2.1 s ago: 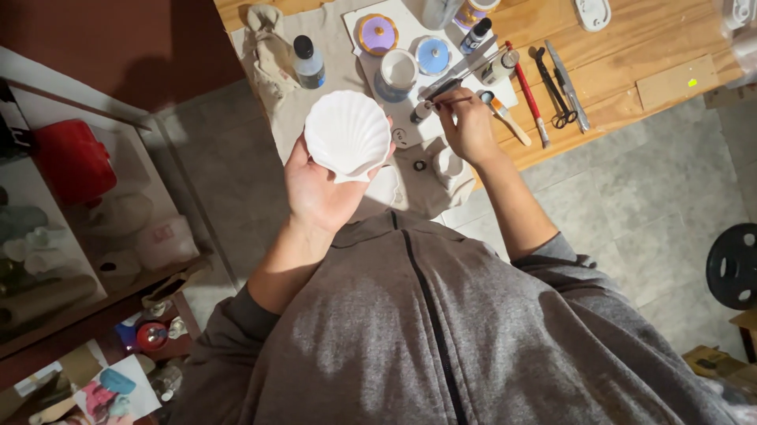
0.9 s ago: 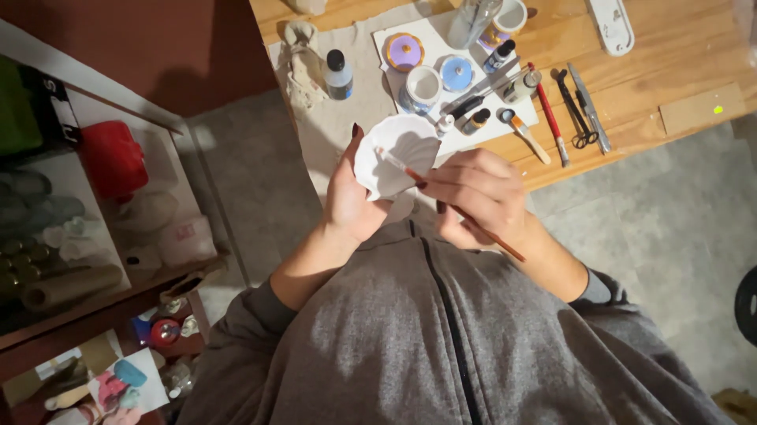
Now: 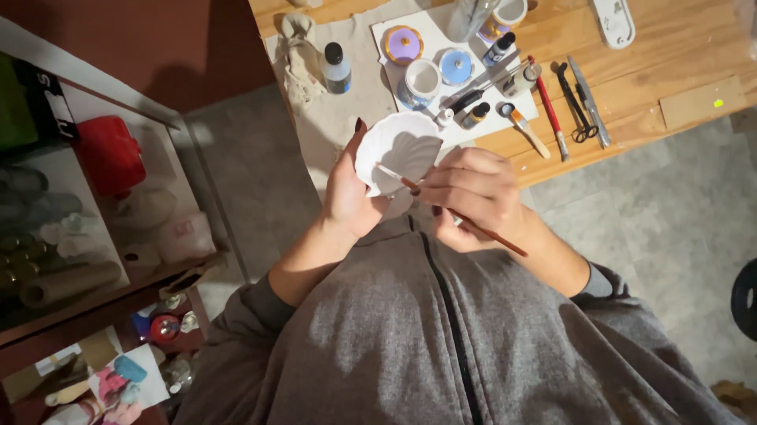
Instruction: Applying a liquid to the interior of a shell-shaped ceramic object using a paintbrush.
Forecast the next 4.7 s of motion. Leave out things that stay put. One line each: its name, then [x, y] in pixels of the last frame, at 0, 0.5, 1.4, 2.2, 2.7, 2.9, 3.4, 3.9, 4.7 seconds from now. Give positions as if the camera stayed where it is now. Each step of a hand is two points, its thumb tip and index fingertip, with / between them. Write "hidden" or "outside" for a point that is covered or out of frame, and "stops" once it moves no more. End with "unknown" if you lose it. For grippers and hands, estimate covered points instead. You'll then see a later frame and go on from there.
white shell-shaped ceramic dish: [397, 152] [397, 153] [396, 154] [362, 148] [359, 147] [361, 147] [386, 151] [388, 157] [390, 159]
thin paintbrush with red-brown handle: [452, 211] [452, 198] [463, 193] [540, 106] [468, 113] [472, 109] [443, 195] [443, 193] [453, 215]
left hand: [358, 126]/[405, 123] [360, 129]/[404, 124] [357, 130]/[404, 123] [321, 132]/[365, 115] [319, 134]/[362, 117] [321, 134]/[363, 116] [343, 127]/[391, 117] [345, 130]/[391, 121] [350, 131]/[401, 127]
right hand: [439, 198]/[424, 184] [441, 197]/[427, 187] [451, 186]/[436, 174] [517, 106]/[512, 103] [453, 117]/[450, 113] [464, 115]/[463, 109] [443, 191]/[433, 179] [439, 192]/[428, 178] [460, 194]/[445, 189]

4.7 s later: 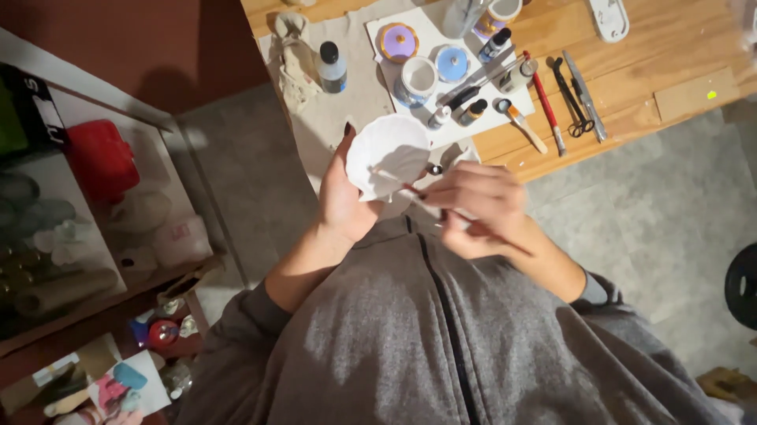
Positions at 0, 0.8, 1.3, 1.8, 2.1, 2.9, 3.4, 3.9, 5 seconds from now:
white shell-shaped ceramic dish: [388, 156] [380, 163] [387, 158] [416, 165] [417, 165] [416, 165] [415, 165] [416, 168] [417, 171]
thin paintbrush with red-brown handle: [452, 213] [494, 120] [539, 127] [505, 186] [500, 197] [488, 220] [476, 201] [478, 211] [477, 217]
left hand: [347, 129]/[398, 123] [344, 138]/[388, 128] [351, 135]/[393, 125] [382, 132]/[427, 131] [382, 132]/[433, 134] [378, 134]/[425, 135] [380, 136]/[425, 136] stops
right hand: [459, 191]/[444, 186] [483, 123]/[480, 117] [535, 129]/[531, 119] [471, 178]/[469, 173] [473, 182]/[471, 179] [459, 193]/[459, 186] [456, 194]/[457, 184] [462, 185]/[460, 179] [455, 193]/[454, 184]

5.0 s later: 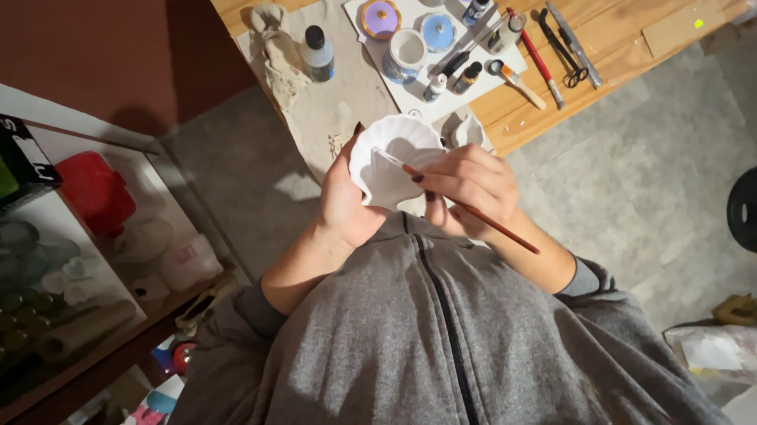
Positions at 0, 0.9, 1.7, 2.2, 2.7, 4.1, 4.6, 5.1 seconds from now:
thin paintbrush with red-brown handle: [457, 202] [466, 194] [461, 209] [458, 211] [477, 209] [448, 208] [442, 211] [450, 211]
right hand: [431, 180]/[427, 171] [439, 184]/[433, 180] [434, 197]/[428, 190] [433, 205]/[426, 199] [445, 187]/[439, 181] [440, 194]/[430, 167] [434, 201]/[426, 177] [442, 202]/[429, 179]

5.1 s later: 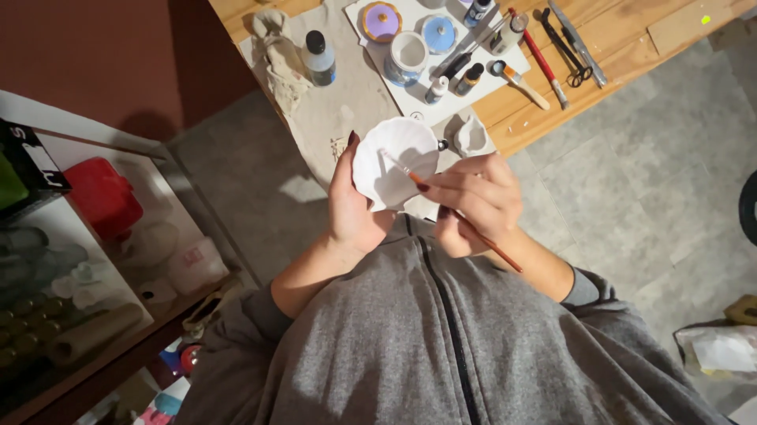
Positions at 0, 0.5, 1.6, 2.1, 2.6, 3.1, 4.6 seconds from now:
white shell-shaped ceramic dish: [395, 162] [399, 161] [421, 170] [426, 171] stops
thin paintbrush with red-brown handle: [451, 211] [456, 206] [479, 216] [494, 223] [483, 211] [486, 222] [488, 226]
left hand: [350, 137]/[401, 129] [355, 137]/[406, 130] [378, 135]/[430, 134] [383, 137]/[434, 135] [378, 138]/[430, 130] [382, 139]/[431, 132] [381, 140]/[434, 138]
right hand: [443, 203]/[429, 179] [445, 206]/[429, 180] [471, 209]/[448, 196] [476, 213]/[453, 198] [472, 201]/[461, 186] [468, 210]/[456, 191] [471, 218]/[449, 203]

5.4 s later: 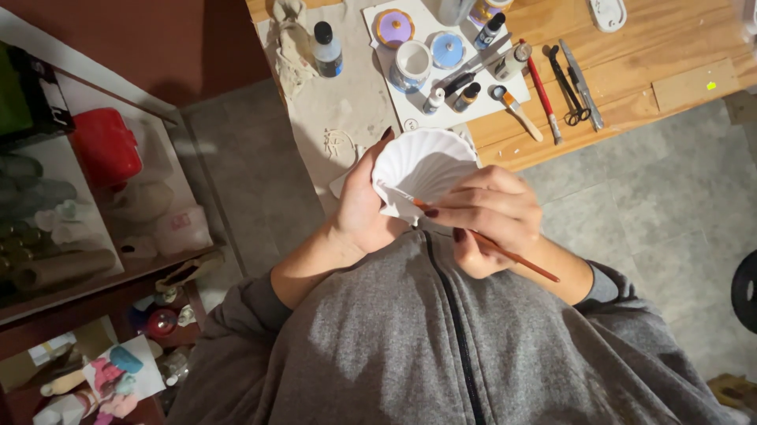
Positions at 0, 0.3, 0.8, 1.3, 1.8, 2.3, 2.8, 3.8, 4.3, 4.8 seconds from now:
thin paintbrush with red-brown handle: [471, 233] [476, 239] [483, 241] [464, 236] [480, 240] [487, 240] [468, 243] stops
left hand: [383, 137]/[434, 143] [384, 136]/[436, 143] [383, 137]/[435, 140] [383, 136]/[435, 144] [384, 136]/[435, 141] [382, 136]/[433, 140] [381, 135]/[432, 143] [381, 135]/[433, 144] [374, 139]/[418, 133] [373, 137]/[418, 132]

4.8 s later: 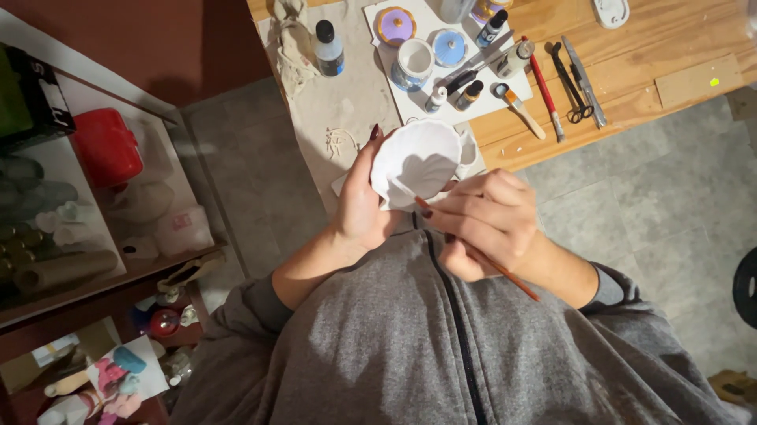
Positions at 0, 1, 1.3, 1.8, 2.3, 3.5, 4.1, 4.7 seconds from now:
thin paintbrush with red-brown handle: [466, 240] [473, 234] [477, 225] [470, 212] [471, 223] [480, 229] [499, 152] [506, 149]
right hand: [449, 226]/[437, 204] [456, 221]/[442, 195] [458, 219]/[447, 195] [462, 211]/[451, 189] [462, 205]/[452, 181] [463, 222]/[448, 205] [502, 158]/[493, 149] [461, 159]/[453, 158]

